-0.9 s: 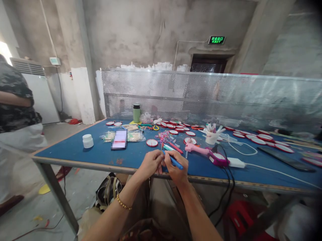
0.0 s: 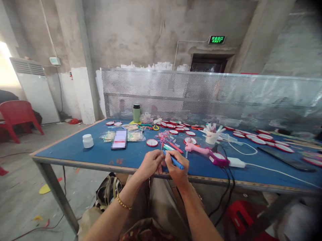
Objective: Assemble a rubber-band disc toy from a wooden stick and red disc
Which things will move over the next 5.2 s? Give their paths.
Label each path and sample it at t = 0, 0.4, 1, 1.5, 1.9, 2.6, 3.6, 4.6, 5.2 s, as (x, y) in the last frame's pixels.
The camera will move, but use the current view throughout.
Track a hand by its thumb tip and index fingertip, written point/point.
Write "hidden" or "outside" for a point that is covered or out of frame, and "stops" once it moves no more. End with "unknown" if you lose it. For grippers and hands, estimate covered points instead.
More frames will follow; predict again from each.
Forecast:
blue marker: (175, 161) (175, 161) (176, 161) (176, 161) (176, 162) (176, 161) (188, 162) hidden hidden
right hand: (167, 153)/(166, 157) (168, 153)/(166, 157) (169, 153)/(167, 156) (168, 153)/(166, 157) (168, 153)/(167, 157) (168, 154)/(166, 156) (179, 151)/(177, 148) (183, 139)/(183, 138) (178, 141)/(180, 138)

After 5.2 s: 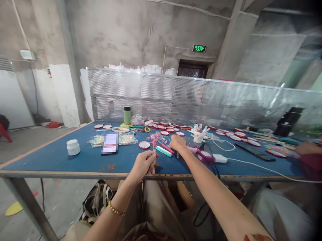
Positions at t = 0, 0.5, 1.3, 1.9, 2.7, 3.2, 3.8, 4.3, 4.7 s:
white marker with pink end: (164, 150) (164, 150) (164, 150) (164, 150) (164, 150) (164, 150) (164, 150) (165, 149) (172, 140)

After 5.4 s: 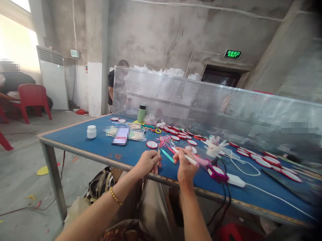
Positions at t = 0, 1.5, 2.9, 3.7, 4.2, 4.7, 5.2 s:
white marker with pink end: (186, 157) (173, 162) stops
right hand: (180, 150)/(176, 150) (167, 155)/(165, 157) stops

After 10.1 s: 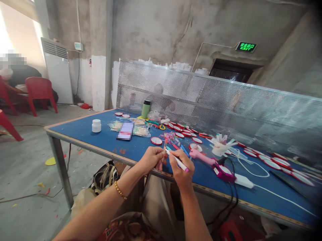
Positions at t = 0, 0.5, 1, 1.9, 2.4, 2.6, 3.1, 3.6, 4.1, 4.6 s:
wooden stick: (165, 148) (165, 148) (164, 149) (165, 149) (164, 149) (164, 150) (164, 150) (168, 157) (179, 180) (163, 154)
white marker with pink end: (179, 161) (179, 161) (181, 162) (180, 161) (177, 160) (179, 161) (180, 160) (186, 160) (184, 161) (187, 159)
left hand: (169, 152)/(166, 160) (169, 152)/(166, 161) (169, 153)/(168, 157) (169, 153)/(166, 160) (168, 153)/(166, 159) (168, 153)/(166, 159) (168, 153)/(167, 158) (172, 160)/(172, 166) (182, 185)/(189, 196) (169, 156)/(169, 161)
right hand: (171, 155)/(169, 155) (172, 155)/(169, 154) (174, 155)/(172, 155) (172, 154)/(170, 154) (171, 155)/(168, 154) (172, 154)/(170, 154) (173, 154)/(170, 154) (179, 153)/(177, 153) (177, 153)/(175, 155) (181, 152)/(178, 151)

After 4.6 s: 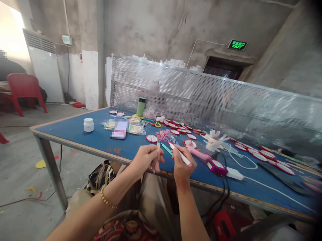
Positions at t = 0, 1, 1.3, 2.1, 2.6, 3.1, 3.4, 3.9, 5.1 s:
white marker with pink end: (182, 155) (177, 157) (177, 157) (176, 158) (176, 158) (176, 158) (173, 157) (176, 157) (184, 155)
right hand: (176, 149)/(174, 148) (169, 151)/(166, 150) (169, 150)/(167, 151) (168, 151)/(166, 152) (169, 151)/(166, 153) (169, 151)/(166, 151) (167, 151)/(165, 152) (169, 151)/(166, 152) (179, 148)/(177, 146)

